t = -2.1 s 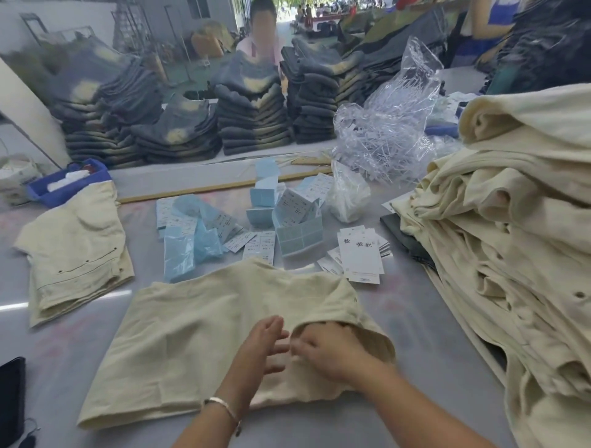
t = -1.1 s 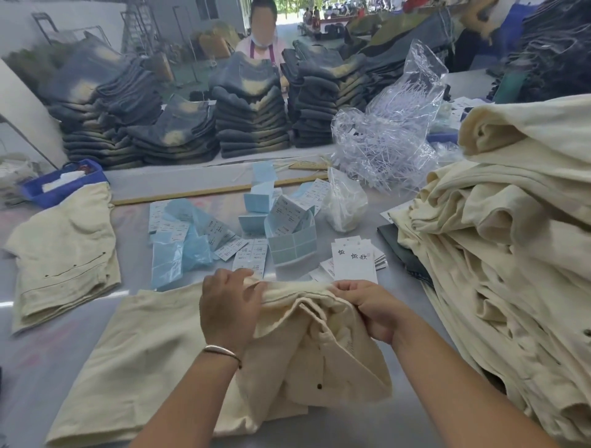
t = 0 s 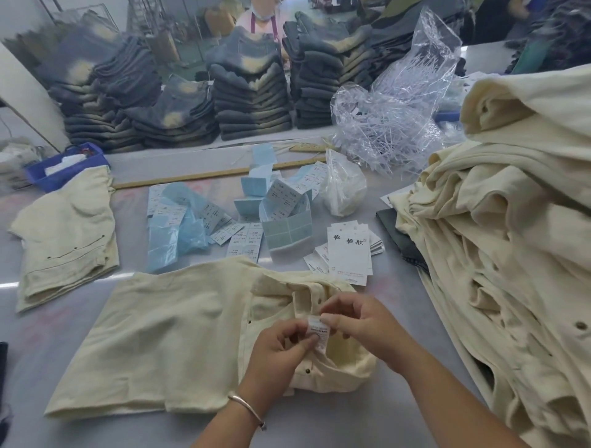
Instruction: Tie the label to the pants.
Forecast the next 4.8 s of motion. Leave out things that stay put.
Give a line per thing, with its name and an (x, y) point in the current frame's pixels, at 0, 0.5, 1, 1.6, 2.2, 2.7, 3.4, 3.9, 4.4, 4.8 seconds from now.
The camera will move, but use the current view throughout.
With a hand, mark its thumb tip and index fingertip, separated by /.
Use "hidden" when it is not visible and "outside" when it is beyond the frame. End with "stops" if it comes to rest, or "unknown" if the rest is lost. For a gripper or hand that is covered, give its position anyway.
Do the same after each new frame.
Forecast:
cream pants: (217, 337) (216, 338) (220, 315) stops
blue sticker backing sheet: (175, 226) (175, 226) (175, 226) (175, 226) (169, 243) (171, 228) (165, 231) stops
small printed sticker: hidden hidden hidden hidden (160, 231) (153, 224) (115, 197) (209, 227) (292, 257) (287, 266)
left hand: (313, 339)/(318, 334) (321, 326)/(326, 329) (317, 348)/(326, 328) (157, 265)/(142, 257) (152, 264)/(145, 247) (148, 225)/(150, 225) (102, 198)/(105, 195) (191, 222)/(198, 208) (287, 269)/(288, 271) (282, 278)/(283, 279)
right hand: (321, 319)/(320, 315) (337, 330)/(333, 332) (356, 296)/(353, 295) (208, 285)/(195, 280) (158, 238)/(155, 235) (152, 227)/(148, 228) (170, 212)/(177, 211) (215, 226)/(217, 227) (355, 255)/(351, 255) (352, 278)/(348, 267)

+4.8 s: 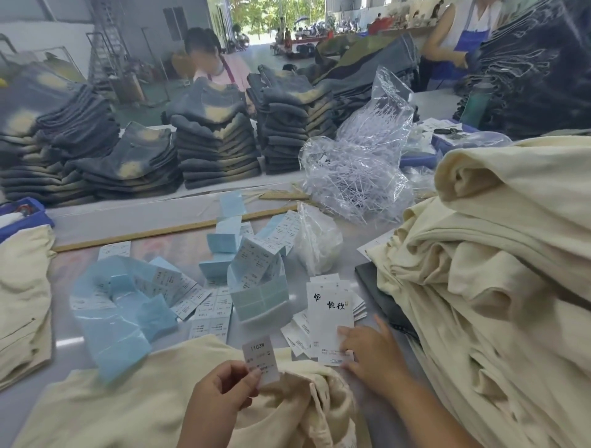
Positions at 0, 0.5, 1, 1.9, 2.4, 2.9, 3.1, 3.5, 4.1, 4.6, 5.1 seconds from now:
small printed sticker: (261, 360) (268, 362) (250, 365) outside (168, 413) (184, 418) (175, 425) (171, 402) (196, 442) (237, 413) (266, 401)
white paper hang tag: (331, 319) (330, 315) (320, 301) (237, 387) (221, 393) (223, 386) (217, 389) (218, 360) (237, 404) (262, 394) (276, 396)
left hand: (256, 377)/(258, 379) (264, 377)/(265, 380) (270, 397)/(258, 380) outside/(156, 446) (157, 419)/(140, 447) (181, 421)/(176, 438) (157, 443)/(162, 444) (165, 441)/(147, 413) outside/(189, 417) outside/(246, 415) (272, 371)/(281, 376)
right hand: (338, 355)/(332, 340) (329, 348)/(328, 342) (324, 328)/(318, 312) (220, 413)/(210, 359) (203, 427)/(207, 334) (205, 442)/(200, 334) (166, 433)/(206, 334) (196, 405)/(210, 342) (172, 423)/(224, 323) (228, 385)/(312, 300) (301, 329)/(308, 307)

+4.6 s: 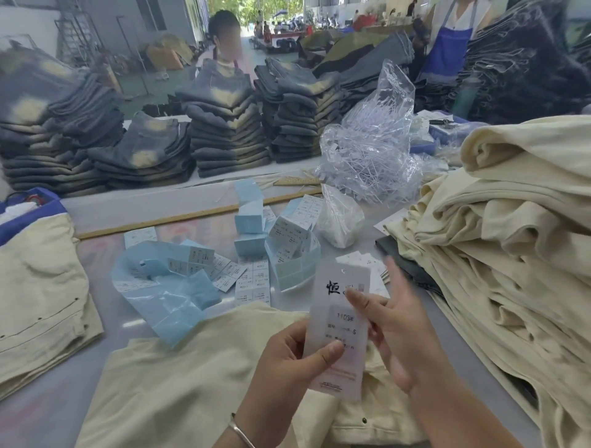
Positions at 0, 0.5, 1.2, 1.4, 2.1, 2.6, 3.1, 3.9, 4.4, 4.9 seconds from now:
small printed sticker: (342, 328) (343, 333) (341, 272) (338, 273) (327, 277) (321, 273) (310, 309) (280, 406) (273, 420) hidden
white paper hang tag: (339, 328) (342, 325) (339, 269) (336, 269) (325, 273) (323, 272) (281, 299) (272, 411) (263, 423) (299, 408)
white tag string: hidden hidden hidden hidden (352, 210) (343, 204) (319, 297) (287, 357) (310, 404) (284, 356)
left hand: (347, 349)/(348, 330) (342, 311)/(351, 314) (331, 251)/(342, 256) (328, 252)/(339, 258) (318, 257)/(328, 262) (318, 249)/(337, 253) (284, 275)/(293, 288) (271, 366)/(285, 335) (270, 366)/(293, 340) (289, 348)/(294, 341)
right hand: (342, 302)/(380, 248) (354, 282)/(356, 265) (361, 217)/(355, 216) (345, 212)/(347, 211) (354, 206)/(354, 215) (341, 208)/(338, 211) (354, 307)/(348, 303) (276, 338)/(285, 360) (289, 344)/(298, 374) (286, 346)/(299, 370)

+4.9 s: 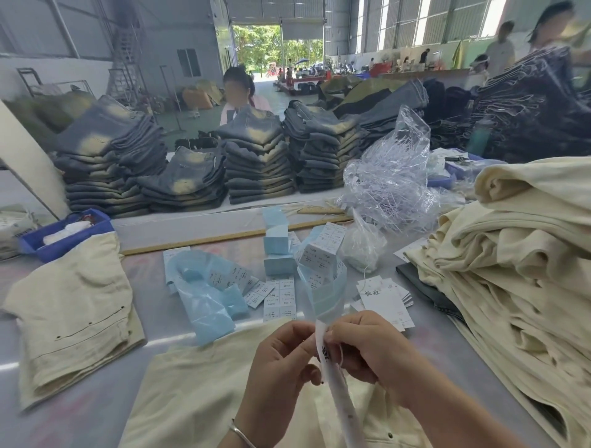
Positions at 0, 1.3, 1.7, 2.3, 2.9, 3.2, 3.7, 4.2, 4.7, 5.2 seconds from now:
cream pants: (231, 388) (231, 388) (259, 404) (266, 390) (274, 388) (279, 380) (290, 385) stops
white paper hang tag: (340, 388) hidden (415, 335) (439, 334) (439, 334) (439, 334) (418, 337) (431, 342) (412, 369) (417, 386)
white tag string: (325, 346) (372, 317) (359, 359) (385, 336) (374, 335) (369, 332) (377, 332) (387, 329) (366, 328) (366, 340)
left hand: (329, 340)/(331, 339) (320, 345)/(308, 328) (354, 351)/(353, 342) (358, 297)/(359, 311) (366, 345)/(372, 351) (360, 338)/(379, 322) (357, 334)/(357, 336) (366, 322)/(371, 322) (368, 334)/(363, 323) (359, 337)/(360, 341)
right hand: (327, 338)/(338, 359) (392, 269)/(391, 273) (361, 349)/(358, 348) (390, 340)/(392, 345) (379, 328)/(379, 335) (371, 332)/(365, 331) (424, 340)/(399, 317) (437, 343)/(427, 341) (400, 350)/(382, 332) (376, 355)/(381, 352)

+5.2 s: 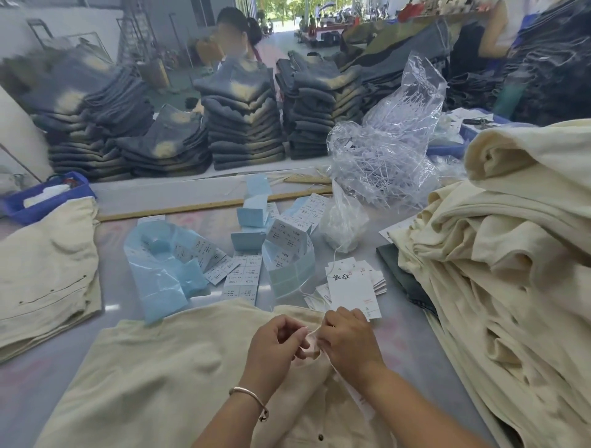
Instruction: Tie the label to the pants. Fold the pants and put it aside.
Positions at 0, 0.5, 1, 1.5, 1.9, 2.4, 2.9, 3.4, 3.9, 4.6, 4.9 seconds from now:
cream pants: (212, 379) (212, 379) (212, 379) (212, 379) (212, 379) (212, 379) (212, 379) (212, 379) (212, 379) (172, 395) (173, 411)
small printed sticker: hidden (359, 376) (356, 377) (340, 388) (329, 385) (327, 384) (327, 383) (330, 385) (336, 390) (297, 395) (334, 426)
white paper hang tag: (356, 393) (358, 380) (356, 379) (340, 384) (330, 384) (329, 387) (328, 384) (330, 386) (331, 387) (295, 392) (329, 420)
white tag string: (314, 333) (331, 320) (335, 323) (340, 322) (340, 323) (342, 324) (340, 321) (340, 321) (334, 331) hidden hidden
left hand: (303, 331)/(303, 335) (324, 325)/(324, 326) (332, 324)/(331, 326) (336, 322)/(336, 325) (338, 322)/(337, 325) (339, 323)/(339, 326) (338, 320)/(338, 324) (341, 324)/(332, 322) (283, 332)/(282, 331) (116, 401)/(41, 400) (10, 397)/(34, 391)
right hand: (326, 350)/(328, 349) (339, 322)/(339, 319) (336, 327)/(336, 319) (342, 325)/(340, 317) (341, 324)/(337, 319) (342, 327)/(337, 320) (341, 322)/(337, 316) (339, 326)/(337, 320) (347, 320)/(364, 306) (268, 395)/(336, 349) (305, 419)/(355, 375)

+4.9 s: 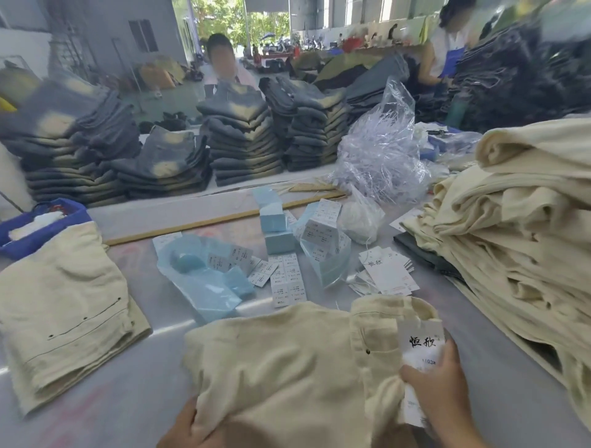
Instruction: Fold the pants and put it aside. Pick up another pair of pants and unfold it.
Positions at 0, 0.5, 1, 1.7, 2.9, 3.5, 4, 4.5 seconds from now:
cream pants: (305, 379) (318, 388) hidden hidden hidden (224, 414) stops
cream pants: (66, 309) (66, 309) (66, 309) (66, 309) hidden (153, 256) (263, 339) (296, 323)
small printed sticker: (428, 368) (425, 362) hidden hidden hidden (314, 374) hidden hidden
white paper hang tag: (423, 365) (418, 353) hidden hidden hidden (312, 371) hidden hidden
left hand: (136, 402)/(147, 398) (253, 392)/(236, 366) unknown
right hand: (401, 370)/(432, 326) (390, 368)/(426, 310) unknown

